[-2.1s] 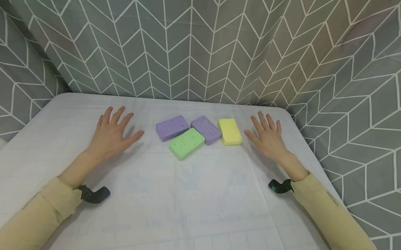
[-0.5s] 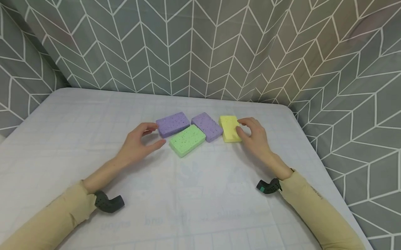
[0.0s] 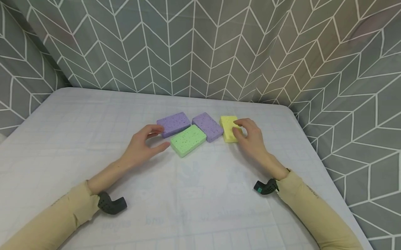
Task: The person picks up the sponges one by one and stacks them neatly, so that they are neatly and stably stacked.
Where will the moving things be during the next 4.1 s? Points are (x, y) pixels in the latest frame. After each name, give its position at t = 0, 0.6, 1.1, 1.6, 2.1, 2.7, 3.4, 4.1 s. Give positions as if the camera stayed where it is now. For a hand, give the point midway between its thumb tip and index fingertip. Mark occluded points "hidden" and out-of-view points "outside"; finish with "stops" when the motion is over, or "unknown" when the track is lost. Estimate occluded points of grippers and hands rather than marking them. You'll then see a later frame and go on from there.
left hand: (163, 137) (169, 142) (176, 145) (178, 145) (177, 145) (177, 145) (175, 145) (174, 143)
right hand: (234, 126) (230, 127) (226, 128) (221, 128) (218, 129) stops

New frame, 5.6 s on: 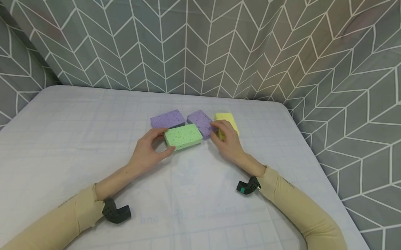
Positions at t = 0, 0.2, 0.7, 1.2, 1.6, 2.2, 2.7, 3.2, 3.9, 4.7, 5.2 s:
green sponge: (184, 137) (184, 137) (184, 138) (185, 138) (186, 139) (188, 140) (189, 141) (189, 142) stops
left hand: (168, 139) (168, 139) (168, 140) (169, 140) (170, 141) (171, 142) (171, 142) (172, 143) (173, 145) stops
right hand: (210, 129) (209, 129) (208, 130) (207, 131) (204, 135) (201, 138) (200, 139) (200, 141) stops

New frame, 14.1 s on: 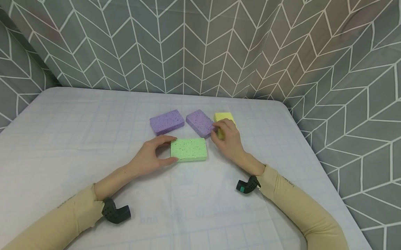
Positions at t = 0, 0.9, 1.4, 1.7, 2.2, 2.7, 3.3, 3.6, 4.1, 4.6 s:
right hand: (212, 129) (216, 125) (218, 125) (220, 125) (223, 123) stops

